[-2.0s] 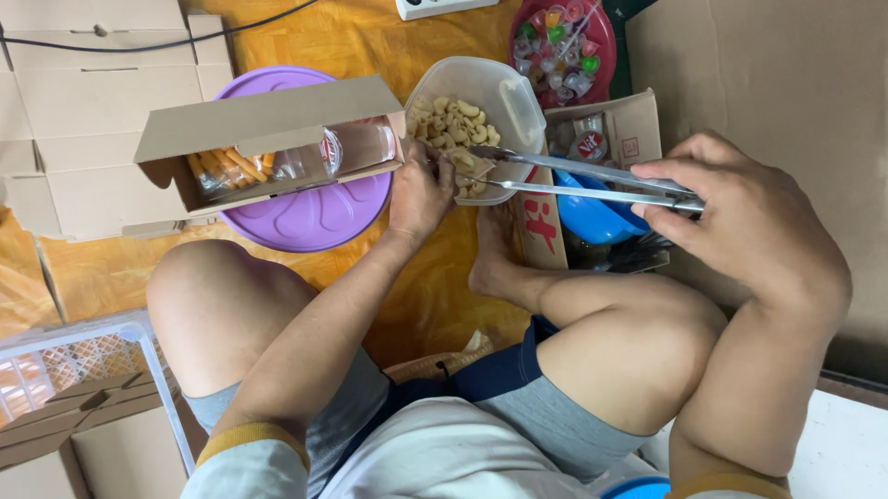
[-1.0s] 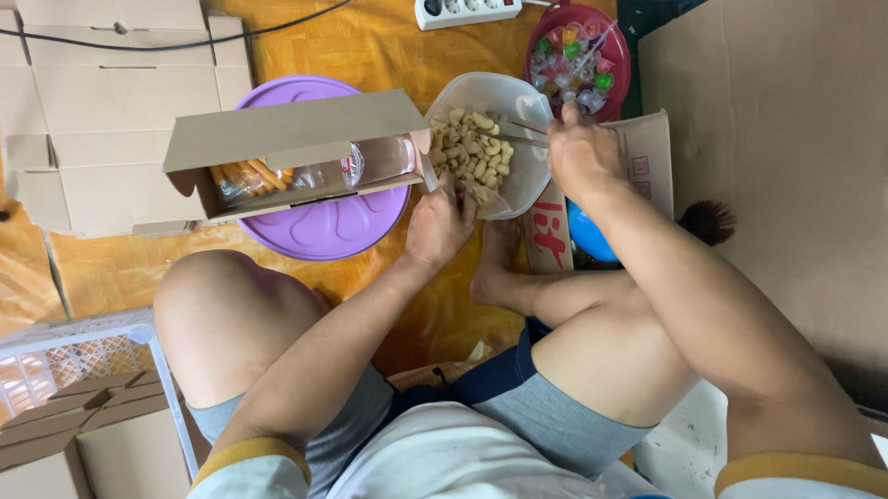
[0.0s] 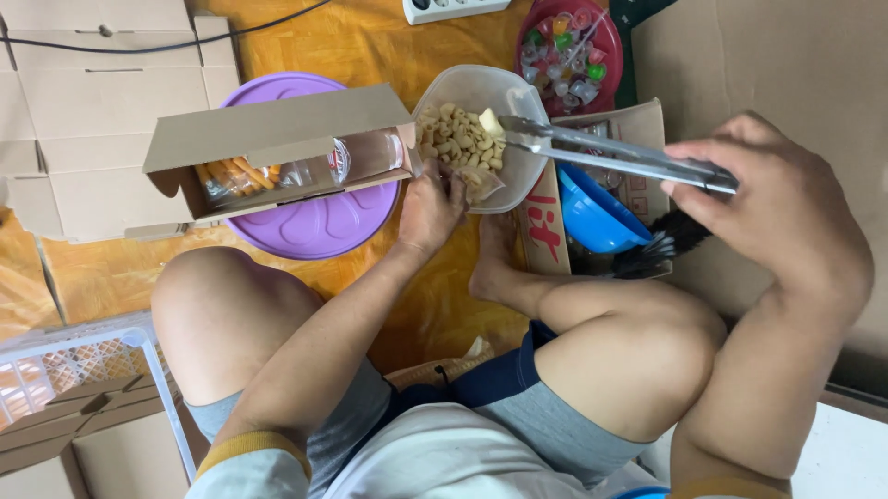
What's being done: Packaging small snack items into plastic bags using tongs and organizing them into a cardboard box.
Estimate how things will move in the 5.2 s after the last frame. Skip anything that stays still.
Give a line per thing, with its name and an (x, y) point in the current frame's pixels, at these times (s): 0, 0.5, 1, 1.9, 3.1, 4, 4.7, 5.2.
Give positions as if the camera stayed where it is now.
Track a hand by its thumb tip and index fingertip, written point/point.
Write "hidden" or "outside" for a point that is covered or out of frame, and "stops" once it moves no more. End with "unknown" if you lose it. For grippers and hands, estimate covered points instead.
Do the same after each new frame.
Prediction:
metal tongs: (610, 154) (598, 195) (550, 144) (491, 134) (602, 195) (518, 150) (517, 143) (618, 173)
left hand: (455, 173)/(450, 178) (454, 167)/(448, 175) (469, 199)/(459, 202) (466, 201)/(458, 202) (458, 165)/(450, 174) (481, 214)/(472, 215) (470, 202)/(464, 202) (458, 170)/(452, 177)
right hand: (682, 190)/(672, 152) (666, 230)/(657, 191) (576, 170)/(577, 141) (517, 156)/(516, 133) (671, 229)/(659, 191) (547, 174)/(550, 151) (546, 165)/(547, 145) (687, 208)/(675, 172)

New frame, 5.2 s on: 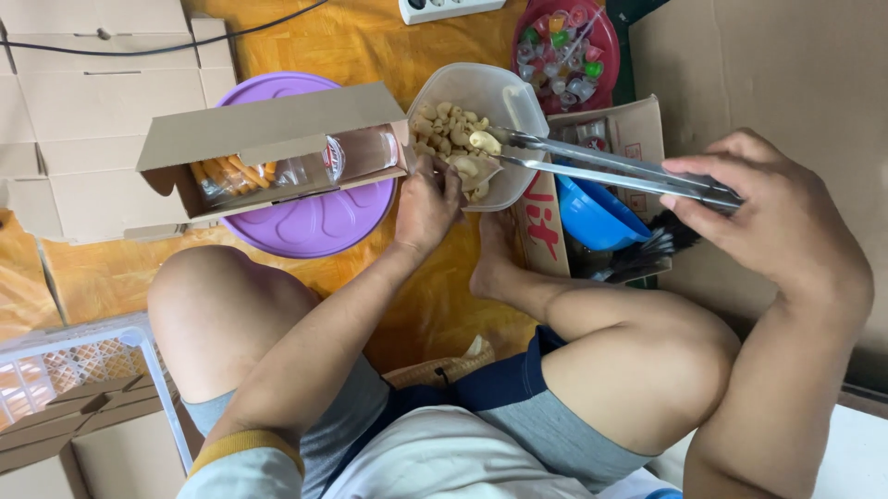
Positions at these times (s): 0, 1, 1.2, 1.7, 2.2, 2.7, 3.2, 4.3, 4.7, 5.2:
metal tongs: (610, 168) (657, 109) (729, 69) (604, 97) (519, 152) (507, 149) (536, 140) (613, 147) (553, 75) (537, 49)
small zip bag of macaroni snacks: (472, 173) (479, 160) (485, 161) (491, 183) (493, 204) (487, 201) (478, 183) (479, 175) (506, 175) (508, 166)
left hand: (452, 167)/(446, 175) (459, 157)/(450, 164) (459, 152)/(453, 162) (472, 181)/(461, 183) (482, 214)/(480, 213) (471, 205)/(467, 206) (462, 185)/(463, 191) (457, 168)/(455, 174) (490, 168)/(494, 172) (511, 235)/(481, 134)
right hand: (679, 202)/(667, 166) (710, 163)/(734, 111) (761, 121)/(763, 112) (644, 149)/(649, 125) (539, 177)/(547, 149) (533, 171)/(538, 153) (576, 167)/(575, 143) (689, 198)/(684, 170) (538, 177)/(581, 150) (545, 152)/(557, 148)

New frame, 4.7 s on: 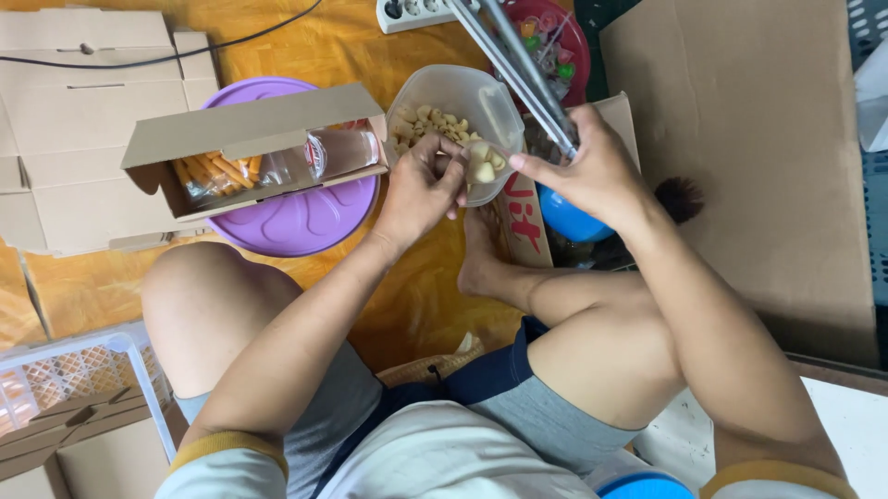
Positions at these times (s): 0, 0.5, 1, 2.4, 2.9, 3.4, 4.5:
metal tongs: (520, 69) (502, 41) (462, 45) (392, 64) (452, 34) (481, 27) (526, 10)
small zip bag of macaroni snacks: (481, 165) (481, 155) (467, 178) (425, 179) (424, 168) (424, 163) (455, 165)
left hand: (465, 159)/(470, 162) (485, 215)/(452, 121) (483, 202)/(470, 156) (410, 121)/(412, 138) (410, 121)/(415, 128) (384, 111)/(391, 110) (421, 147)/(416, 134)
right hand: (512, 166)/(552, 139) (515, 139)/(526, 135) (501, 145)/(512, 147) (435, 169)/(461, 145) (463, 132)/(477, 123) (475, 120)/(494, 107) (500, 110)/(510, 107)

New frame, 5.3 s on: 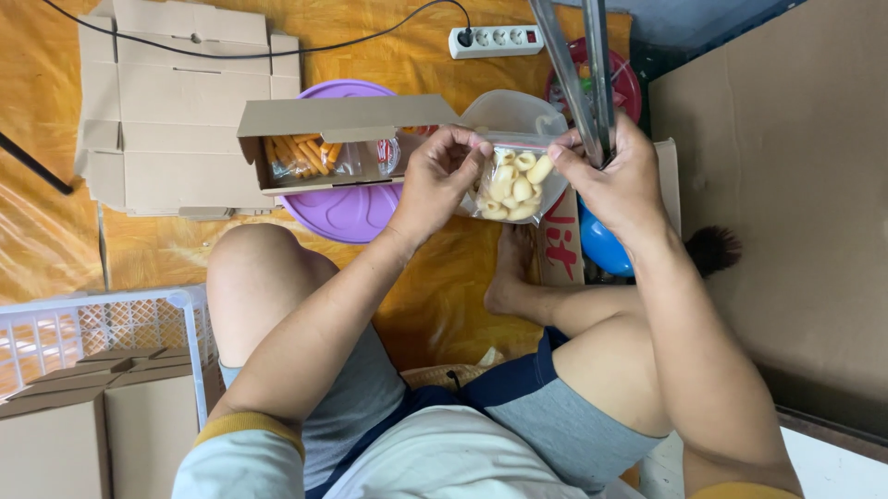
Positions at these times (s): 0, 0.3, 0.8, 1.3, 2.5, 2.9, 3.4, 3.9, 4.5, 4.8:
metal tongs: (574, 55) (566, 53) (551, 53) (584, 45) (528, 40) (543, 44) (556, 46) (661, 28) (869, 182) (818, 211)
small zip bag of macaroni snacks: (509, 180) (511, 178) (502, 180) (514, 175) (339, 156) (345, 155) (348, 155) (336, 165) stops
left hand: (485, 147)/(483, 146) (499, 158)/(487, 132) (495, 157)/(492, 151) (481, 166)/(479, 159) (307, 178)/(283, 178) (368, 200)/(360, 163) (345, 191)/(340, 165) (327, 184)/(313, 165) (247, 207)/(246, 211) (238, 221)/(245, 223)
right hand: (557, 149)/(572, 137) (550, 150)/(567, 140) (549, 153)/(561, 138) (561, 140)/(573, 130) (526, 137)/(540, 140) (538, 135)/(550, 138) (549, 135)/(558, 137) (618, 103)/(636, 108) (863, 229)/(786, 173) (756, 237)/(770, 245)

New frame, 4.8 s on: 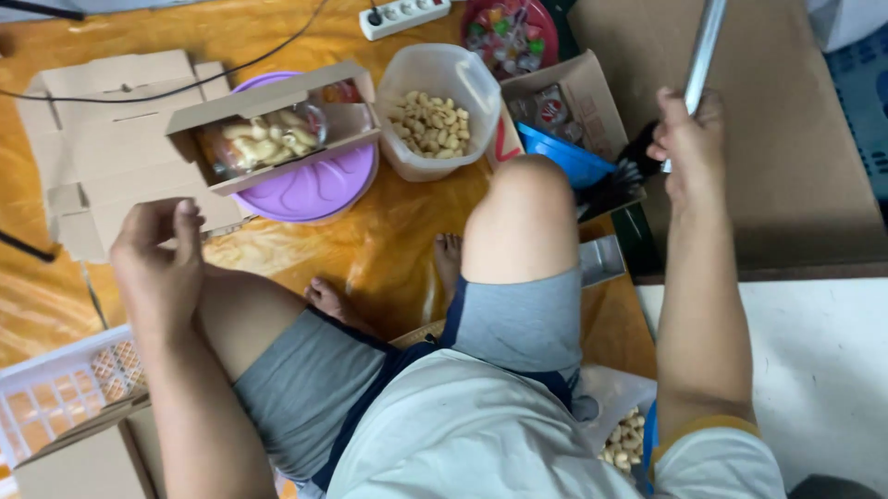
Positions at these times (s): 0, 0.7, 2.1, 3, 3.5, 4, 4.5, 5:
metal tongs: (705, 49) (618, 81) (519, 112) outside (342, 21) (318, 47) (310, 50) (324, 54)
blue hexagonal plastic bowl: (566, 157) (577, 134) (435, 99) stops
left hand: (183, 207)/(190, 209) (173, 205)/(179, 215) (171, 202)/(176, 214) (135, 157)/(122, 145) (183, 159)/(184, 156) (276, 165)/(226, 124) (286, 167)/(252, 125) (296, 169)/(292, 139)
right hand: (663, 94)/(677, 97) (602, 142)/(617, 139) (494, 134)/(499, 141) (487, 46)/(503, 57) (362, 88)/(384, 93) (357, 117)/(379, 105) (357, 118)/(381, 103) (358, 124)/(383, 116)

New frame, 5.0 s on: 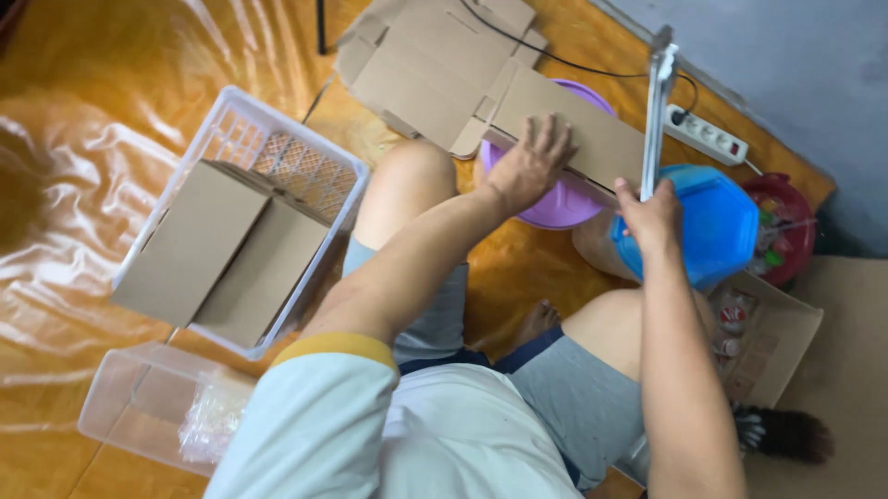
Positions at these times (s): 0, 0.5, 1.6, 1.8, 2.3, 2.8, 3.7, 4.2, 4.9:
metal tongs: (656, 118) (684, 132) (439, 64) (428, 62) (550, 66) (694, 122) (602, 163) (568, 148) (554, 150)
long cardboard snack box: (572, 134) (592, 132) (318, 161) (268, 243) (264, 261) (254, 262) (243, 273) stops
flat unfolded cardboard box blank: (437, 67) (437, 67) (437, 67) (437, 67) (437, 67) (437, 67) (437, 67) (448, 39) (443, 39)
left hand: (552, 169)/(572, 148) (568, 125)/(502, 88) (229, 239)/(205, 206) (204, 319)/(189, 305) (229, 333)/(207, 344) (282, 306)/(234, 278) (416, 116)/(407, 124) (412, 93)/(373, 121) (372, 95)/(373, 107)
right hand: (618, 182)/(637, 195) (621, 181)/(631, 187) (408, 158)/(456, 158) (393, 160)/(436, 168) (492, 169)/(508, 184) (610, 216)/(599, 226) (592, 221)/(609, 224) (560, 200)/(581, 198) (546, 209)/(575, 196)

